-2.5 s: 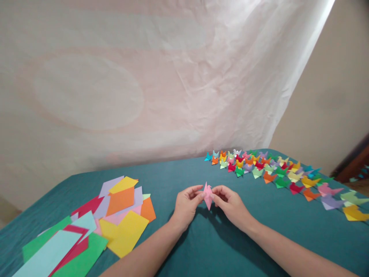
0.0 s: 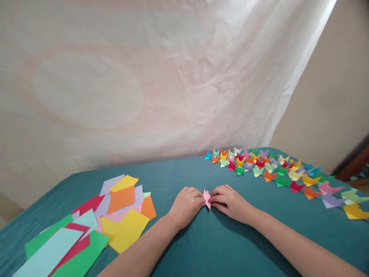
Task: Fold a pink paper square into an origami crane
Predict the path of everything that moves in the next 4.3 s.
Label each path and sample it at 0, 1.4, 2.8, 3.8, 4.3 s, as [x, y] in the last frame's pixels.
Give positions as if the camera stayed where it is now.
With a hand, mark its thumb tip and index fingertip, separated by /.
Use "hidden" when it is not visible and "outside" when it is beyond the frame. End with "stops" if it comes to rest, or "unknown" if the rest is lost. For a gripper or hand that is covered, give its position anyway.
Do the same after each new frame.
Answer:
right hand: [213, 205]/[208, 205] [213, 204]/[209, 206] [211, 196]/[212, 200] [210, 197]/[211, 198] [210, 197]/[212, 197]

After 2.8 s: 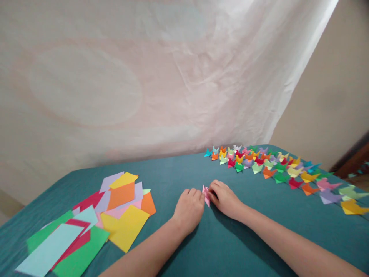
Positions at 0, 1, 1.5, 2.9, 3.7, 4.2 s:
right hand: [210, 192]/[211, 196] [209, 193]/[210, 194] [209, 193]/[211, 193] [218, 201]/[209, 201] [218, 200]/[210, 202] [214, 199]/[206, 196]

